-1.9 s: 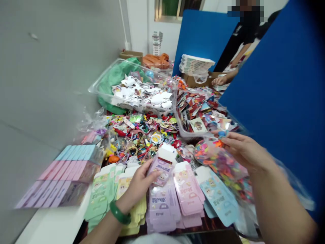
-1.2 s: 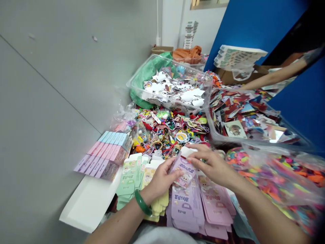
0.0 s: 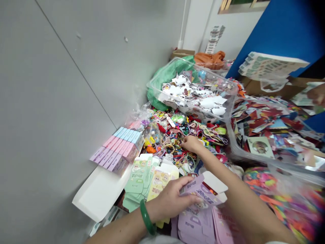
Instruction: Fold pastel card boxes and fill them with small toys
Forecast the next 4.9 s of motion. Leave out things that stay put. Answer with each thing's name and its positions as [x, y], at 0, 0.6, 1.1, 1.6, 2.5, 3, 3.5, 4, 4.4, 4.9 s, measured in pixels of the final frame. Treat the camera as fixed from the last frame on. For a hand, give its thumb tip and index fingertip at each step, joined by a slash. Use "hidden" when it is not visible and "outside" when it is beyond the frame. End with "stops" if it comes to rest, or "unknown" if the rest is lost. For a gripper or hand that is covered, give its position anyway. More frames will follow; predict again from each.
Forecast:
purple card box: [203, 192] [192, 176] [204, 194] [195, 182] [193, 177] [186, 173] [191, 180] [203, 191] [193, 173] [193, 168]
red string trinket: hidden hidden hidden [196, 144] [197, 167] [191, 159] hidden hidden hidden hidden
left hand: [203, 201]/[203, 186] [194, 180]/[192, 168] [206, 202]/[203, 187] [196, 187]/[193, 175] [195, 180]/[192, 168] [187, 175]/[185, 164] [194, 186]/[192, 173] [201, 198]/[200, 186] [193, 176]/[191, 165] [192, 170]/[190, 160]
right hand: [180, 145]/[183, 146] [204, 139]/[205, 139] [185, 154]/[183, 151] [195, 142]/[195, 142] [207, 151]/[204, 152] [199, 162]/[195, 165] [198, 169]/[201, 175] [184, 150]/[184, 152] [209, 154]/[208, 154] [219, 151]/[217, 155]

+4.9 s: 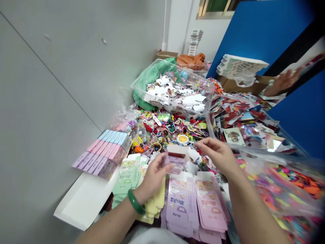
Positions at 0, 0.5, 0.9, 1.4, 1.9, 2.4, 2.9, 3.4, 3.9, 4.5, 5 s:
purple card box: [175, 161] [163, 153] [176, 159] [184, 170] [188, 179] [189, 185] [191, 185] [187, 185] [129, 169] [106, 170] [107, 170]
small dark ring toy: hidden hidden [208, 141] [193, 162] hidden hidden hidden hidden hidden hidden hidden
left hand: [174, 164]/[173, 155] [164, 155]/[161, 149] [174, 161]/[174, 153] [182, 172]/[182, 161] [180, 176]/[186, 172] [187, 188]/[186, 183] [188, 188]/[189, 184] [185, 193]/[188, 188] [126, 179]/[125, 167] [107, 175]/[105, 173] [145, 177]/[143, 165]
right hand: [196, 143]/[196, 147] [186, 159]/[180, 160] [207, 144]/[205, 142] [198, 158]/[197, 155] [189, 178]/[188, 178] [197, 191]/[190, 184] [198, 192]/[192, 187] [200, 196]/[190, 191] unknown

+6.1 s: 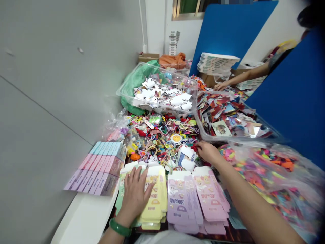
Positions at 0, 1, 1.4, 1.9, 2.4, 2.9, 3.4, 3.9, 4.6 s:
yellow card box: [153, 194] [153, 194] [153, 194] [153, 194] [159, 188] [170, 186] [180, 185] [175, 189] [178, 184]
left hand: [150, 183]/[147, 171] [164, 198]/[149, 173] [147, 198]/[140, 180] [144, 196]/[144, 181] [142, 194]/[145, 181] [177, 204]/[188, 185] [189, 173]/[179, 162] [174, 164]/[169, 167] [190, 188]/[188, 182]
right hand: [198, 147]/[194, 147] [181, 192]/[181, 194] [163, 191]/[164, 186] [161, 191]/[163, 187] [168, 182]/[171, 188] [191, 172]/[188, 163] [187, 166]/[183, 160] [181, 170]/[178, 165] [186, 167]/[182, 165]

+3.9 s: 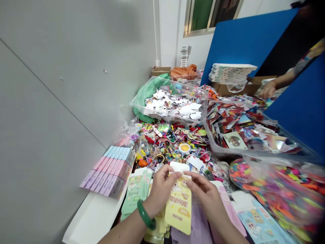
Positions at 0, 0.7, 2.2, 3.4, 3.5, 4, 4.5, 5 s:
yellow card box: [179, 199] [182, 194] [187, 198] [188, 171] [187, 173] [184, 173] [187, 175] [172, 169]
pale green picture card: [235, 141] [235, 141] [235, 141] [235, 141] [233, 140] [241, 130] hidden hidden
left hand: [180, 173]/[174, 176] [194, 200]/[193, 194] [185, 177]/[189, 180] [185, 181]/[183, 167] [184, 181]/[183, 170] [180, 177]/[182, 168] [182, 178]/[183, 167] [171, 171]/[170, 162]
right hand: [187, 181]/[184, 176] [191, 178]/[188, 175] [195, 172]/[187, 166] [227, 135]/[226, 131] [226, 136]/[225, 133] [247, 125]/[249, 126] [204, 154]/[202, 153] [221, 161]/[222, 166]

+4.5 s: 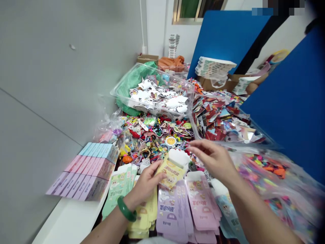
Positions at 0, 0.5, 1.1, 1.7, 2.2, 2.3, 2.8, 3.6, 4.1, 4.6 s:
yellow card box: [173, 169] [158, 164] [158, 165] [163, 165] [169, 171] [170, 170] [170, 171] [163, 171] [163, 171] [175, 174]
white die-cut sticker: hidden hidden hidden [192, 152] [179, 162] [177, 161] [174, 158] hidden hidden hidden
orange and red plastic toy: hidden hidden hidden hidden hidden hidden hidden [264, 162] [274, 162] [194, 156]
left hand: [167, 173]/[169, 161] [156, 167]/[156, 158] [156, 168]/[155, 159] [157, 173]/[157, 162] [166, 177]/[167, 165] [166, 177]/[167, 164] [168, 175]/[169, 163] [163, 169]/[159, 160] [163, 171]/[158, 162] [174, 174]/[172, 166]
right hand: [189, 148]/[187, 147] [204, 153]/[204, 157] [186, 158]/[183, 154] [198, 154]/[196, 154] [191, 162]/[180, 162] [189, 164]/[179, 164] [183, 161]/[177, 162] [267, 170]/[271, 172] [275, 158]/[276, 161] [200, 155]/[202, 156]

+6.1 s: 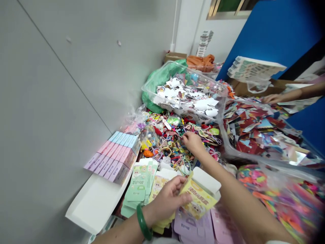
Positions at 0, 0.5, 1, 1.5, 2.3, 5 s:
yellow card box: [200, 195] [191, 187] [187, 184] [187, 183] [187, 187] [172, 183]
left hand: [196, 198]/[192, 187] [188, 189]/[185, 180] [184, 185]/[182, 177] [184, 186]/[183, 177] [184, 188]/[183, 178] [170, 198]/[167, 183]
right hand: [183, 137]/[182, 137] [177, 134]/[178, 134] [179, 140]/[184, 138] [186, 131]/[189, 131] [191, 136]/[192, 133] [177, 103]/[179, 105]

